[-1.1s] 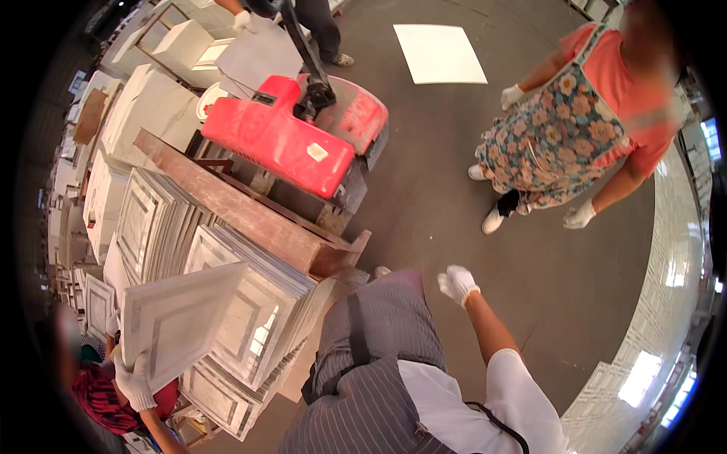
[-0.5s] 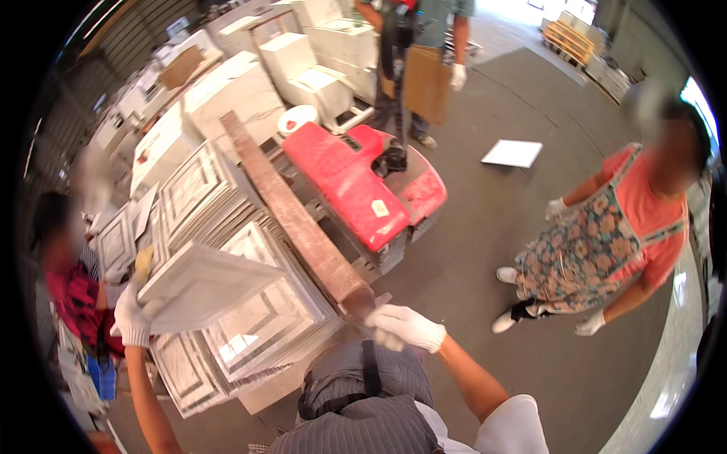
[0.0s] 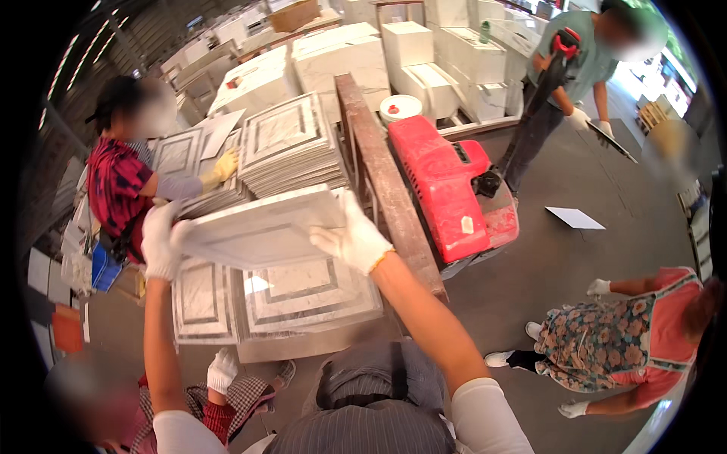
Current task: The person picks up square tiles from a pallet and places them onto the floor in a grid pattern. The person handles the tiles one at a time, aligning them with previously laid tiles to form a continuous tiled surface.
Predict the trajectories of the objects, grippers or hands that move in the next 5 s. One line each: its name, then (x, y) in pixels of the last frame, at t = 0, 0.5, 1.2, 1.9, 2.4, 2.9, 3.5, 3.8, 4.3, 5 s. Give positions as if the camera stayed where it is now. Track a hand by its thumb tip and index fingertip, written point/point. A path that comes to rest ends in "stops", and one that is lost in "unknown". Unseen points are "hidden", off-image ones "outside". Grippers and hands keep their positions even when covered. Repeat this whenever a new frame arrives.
square white marble tile with gray borders: (259, 232) (251, 224) (301, 310) (472, 409) outside outside outside outside (655, 415) hidden
left hand: (173, 229)/(162, 214) (209, 220)/(228, 228) (244, 260)/(253, 260) (384, 377)/(381, 351) (511, 431)/(521, 417) outside outside/(593, 448) (625, 436)/(623, 428) (662, 390)/(661, 387) (695, 343)/(693, 341)
right hand: (341, 192)/(323, 207) (327, 184)/(316, 198) (346, 296)/(349, 299) (504, 443)/(507, 431) outside outside outside unknown

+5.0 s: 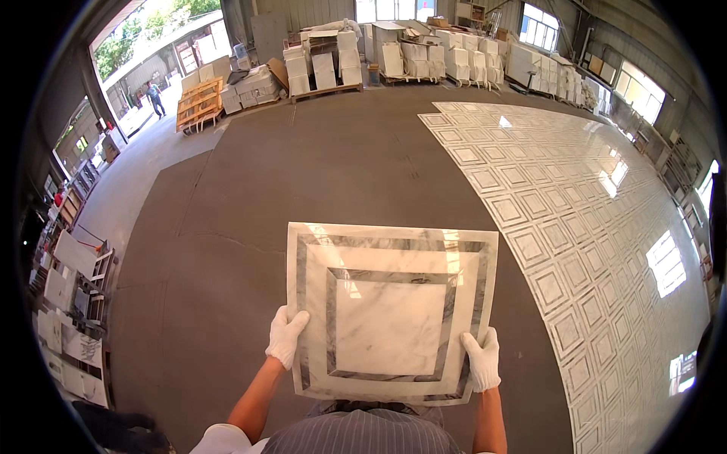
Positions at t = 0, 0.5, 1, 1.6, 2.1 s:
square white marble tile with gray borders: (389, 325) (379, 177) (363, 105) (360, 68) (372, 52)
left hand: (302, 313)/(300, 311) (315, 178)/(313, 182) (320, 108)/(318, 110) (330, 67)/(330, 69) (347, 50)/(346, 52)
right hand: (463, 334)/(470, 332) (438, 182)/(442, 184) (404, 104)/(408, 108) (389, 68)/(393, 73) (396, 54)/(397, 58)

